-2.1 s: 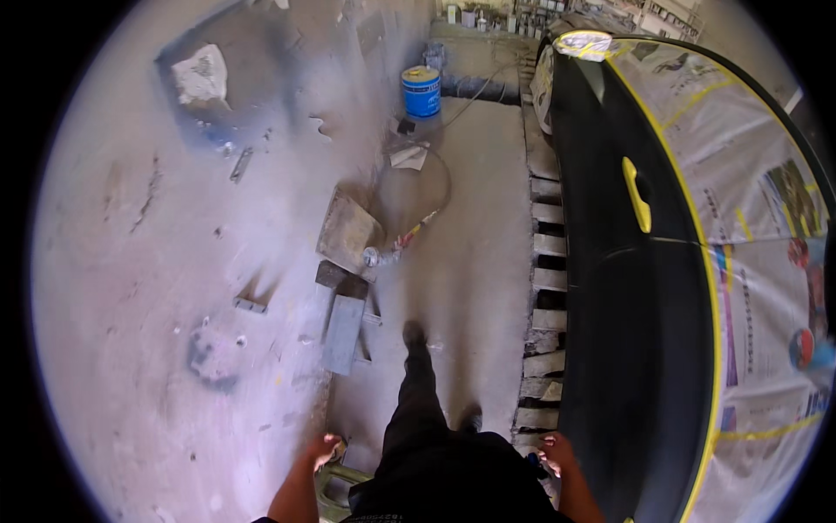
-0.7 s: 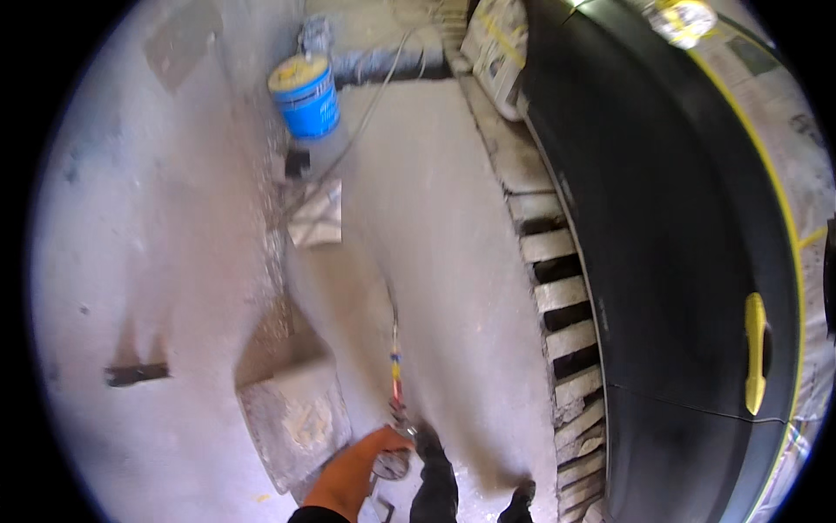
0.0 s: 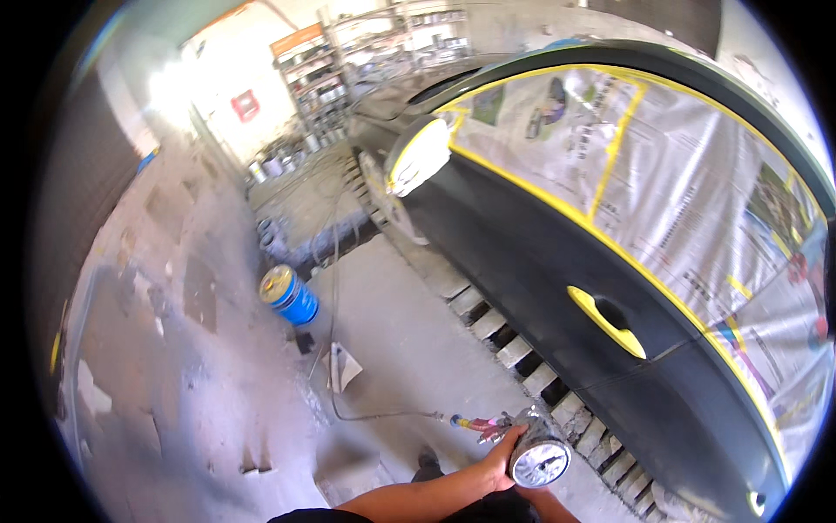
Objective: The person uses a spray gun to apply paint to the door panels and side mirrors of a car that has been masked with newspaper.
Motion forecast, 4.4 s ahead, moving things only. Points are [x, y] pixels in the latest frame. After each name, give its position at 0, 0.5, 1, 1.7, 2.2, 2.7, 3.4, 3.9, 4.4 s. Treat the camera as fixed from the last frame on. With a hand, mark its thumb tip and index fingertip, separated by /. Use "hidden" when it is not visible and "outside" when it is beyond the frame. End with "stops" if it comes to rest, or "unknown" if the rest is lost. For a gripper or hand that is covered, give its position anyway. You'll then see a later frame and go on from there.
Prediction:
paint spray gun with metal cup: [533, 451] [528, 508] outside hidden hidden [300, 184] [348, 282] [275, 150] [283, 127]
grey air hose: [372, 416] [387, 397] [321, 408] [368, 385] [335, 315] [352, 337] [346, 370] [324, 319] [337, 292]
left hand: [524, 428]/[545, 436] [559, 478]/[572, 475] [409, 487]/[433, 507] [345, 372]/[347, 370] [294, 312]/[293, 323] [310, 331]/[309, 335] [321, 330]/[313, 329] [305, 288]/[306, 285] [314, 263]/[318, 260]
right hand: [506, 467]/[518, 445] [516, 456]/[554, 444] [561, 496]/[602, 471] [320, 225]/[393, 178] unknown

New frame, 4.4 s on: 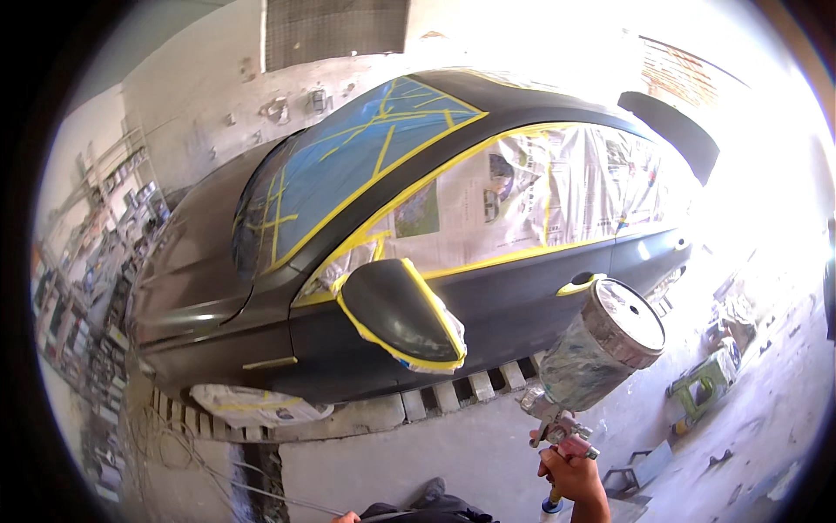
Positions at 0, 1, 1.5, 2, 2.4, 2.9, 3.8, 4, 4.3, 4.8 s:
paint spray gun with metal cup: [584, 373] [493, 474] [450, 489] [373, 425] [446, 491] [421, 447] [447, 360] [473, 351] [582, 451] [450, 243]
grey air hose: [389, 515] [322, 489] [298, 481] [282, 462] [287, 468] [291, 472] [302, 486] [306, 489] [312, 495] [305, 497]
left hand: outside/[355, 520] [288, 473]/[286, 470] [275, 465]/[270, 463] [253, 444]/[250, 445] [256, 450]/[253, 449] [256, 450]/[250, 451] [270, 457]/[267, 456] [272, 460]/[270, 457] [279, 464]/[276, 459] [271, 456]/[268, 451]
right hand: [546, 454]/[540, 439] [394, 512]/[407, 496] [360, 512]/[368, 500] [296, 452]/[306, 438] [360, 499]/[361, 492] [327, 470]/[328, 463] [353, 442]/[378, 429] [393, 434]/[402, 430] [508, 501]/[514, 492] [407, 334]/[429, 349]

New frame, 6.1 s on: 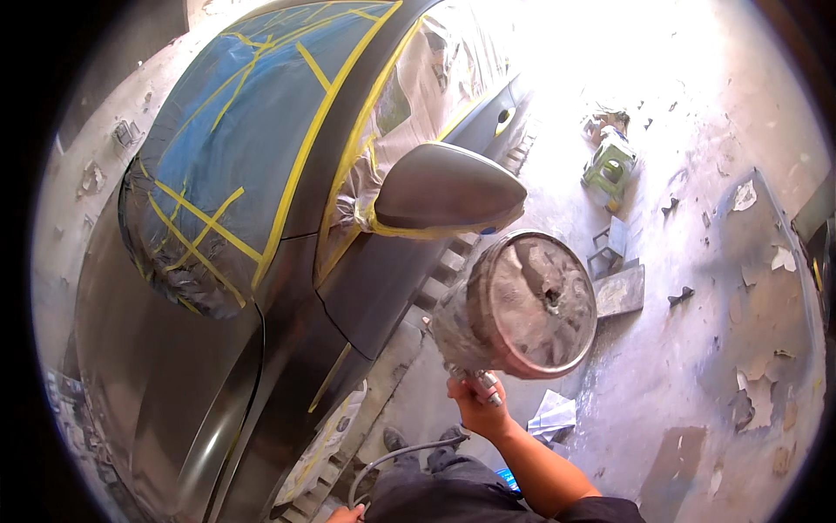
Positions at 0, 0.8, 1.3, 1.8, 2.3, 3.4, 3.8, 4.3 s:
paint spray gun with metal cup: [500, 320] [570, 313] [635, 272] [659, 230] [639, 228] [568, 143] [539, 66] [443, 56]
grey air hose: [389, 456] [406, 451] [454, 436] [492, 420] [512, 382] [564, 299] [544, 269] [535, 253]
left hand: [364, 506]/[358, 522] [367, 490]/[353, 499] [417, 482]/[410, 490] [458, 457]/[447, 468] [478, 410]/[466, 419] [562, 330]/[555, 336] [550, 306]/[537, 319] [560, 284]/[555, 301]
right hand: [455, 382]/[456, 387] [516, 370]/[510, 360] [606, 323]/[598, 315] [639, 276]/[632, 278] [629, 294]/[623, 287] [610, 179]/[603, 177] [580, 106]/[557, 103] [491, 76]/[481, 85]

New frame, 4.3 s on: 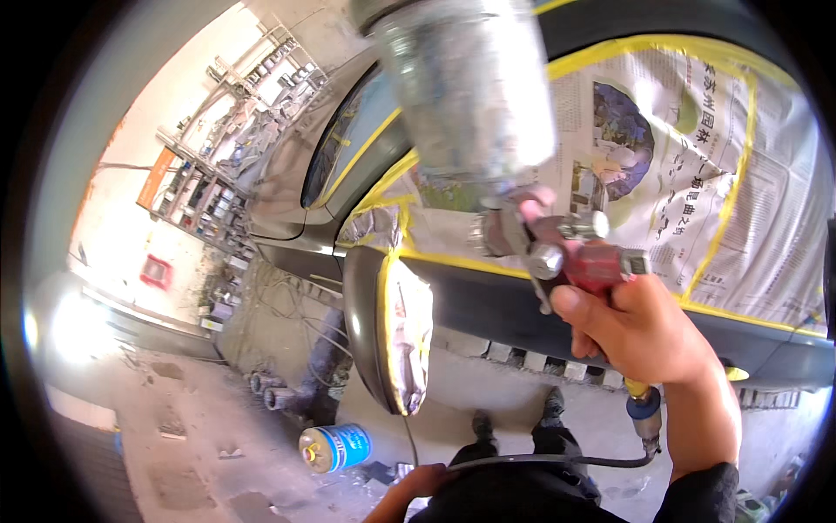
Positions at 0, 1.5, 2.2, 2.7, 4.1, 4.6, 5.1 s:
paint spray gun with metal cup: [496, 163] [475, 140] [559, 194] outside outside [476, 448] [420, 394]
grey air hose: [516, 459] [546, 447] [518, 443] [431, 458] [383, 424] [385, 403] [347, 381]
left hand: [455, 484]/[447, 478] [480, 480]/[470, 479] [457, 462]/[447, 462] [392, 449]/[387, 439] [352, 416]/[351, 411] [365, 403]/[364, 399] [330, 380]/[322, 372]
right hand: [563, 298]/[557, 290] [589, 240]/[583, 249] [549, 400]/[545, 339] outside [454, 520]/[477, 519] [449, 440]/[460, 433] [399, 394]/[399, 396]

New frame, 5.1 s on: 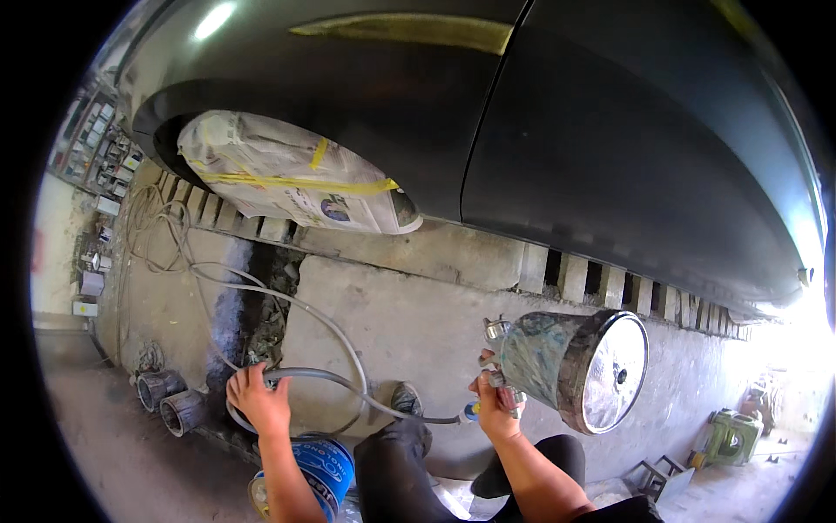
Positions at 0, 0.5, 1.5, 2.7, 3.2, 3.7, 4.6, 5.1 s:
paint spray gun with metal cup: [538, 366] [514, 346] [504, 347] [468, 313] [491, 314] [336, 261] [354, 242] [338, 220]
grey air hose: [324, 375] [322, 375] [302, 362] [302, 365] [308, 364] [314, 356] stops
left hand: [282, 380]/[263, 367] [271, 362]/[267, 361] [246, 350]/[237, 345] [259, 352]/[247, 343] [272, 354]/[264, 341] [279, 347]/[274, 340] [285, 356]/[281, 347] [290, 356]/[285, 347]
right hand: [482, 378]/[477, 381] [459, 365]/[463, 349] [439, 359]/[444, 349] [418, 344]/[427, 338] [436, 345]/[452, 334] [375, 322]/[388, 292] [375, 307]/[389, 287] [369, 315]/[380, 286]

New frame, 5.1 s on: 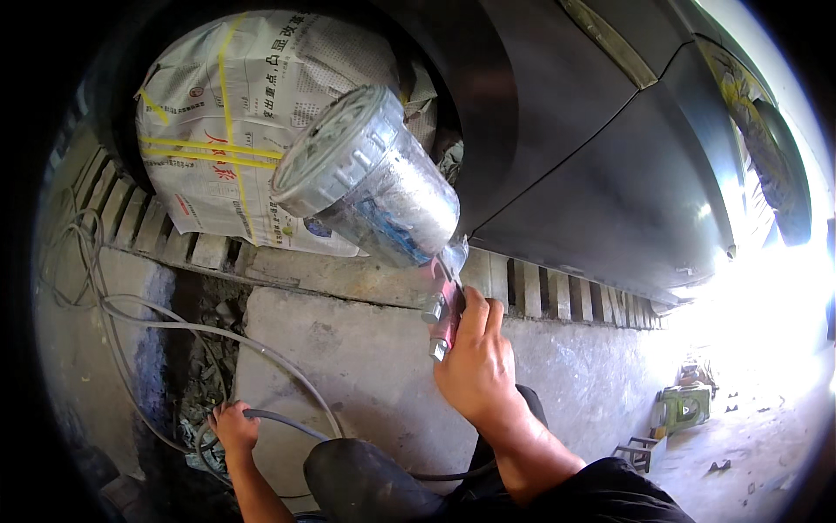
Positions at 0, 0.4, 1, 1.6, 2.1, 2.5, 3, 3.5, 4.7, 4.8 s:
paint spray gun with metal cup: [398, 209] [362, 253] [381, 268] [493, 314] [541, 329] [518, 299] [545, 319] [555, 329] [554, 337] [540, 323]
grey air hose: [287, 421] [300, 430] [305, 435] [321, 456] [313, 453] [331, 465] [353, 475] [369, 479] [358, 462] [343, 468]
left hand: [255, 422]/[246, 411] [256, 425]/[248, 416] [263, 432]/[253, 424] [233, 447]/[218, 437] [234, 476]/[221, 468] [250, 490]/[240, 489] [278, 505]/[266, 507] outside [305, 518]/[293, 517] outside/[281, 522]
right hand: [445, 334]/[469, 291] [400, 329]/[415, 304] [422, 353]/[439, 317] [459, 364]/[455, 361] [498, 358]/[500, 358] [487, 346]/[489, 345] [515, 355]/[505, 352] [524, 351]/[520, 352] [534, 354]/[528, 357] [525, 349]/[518, 355]

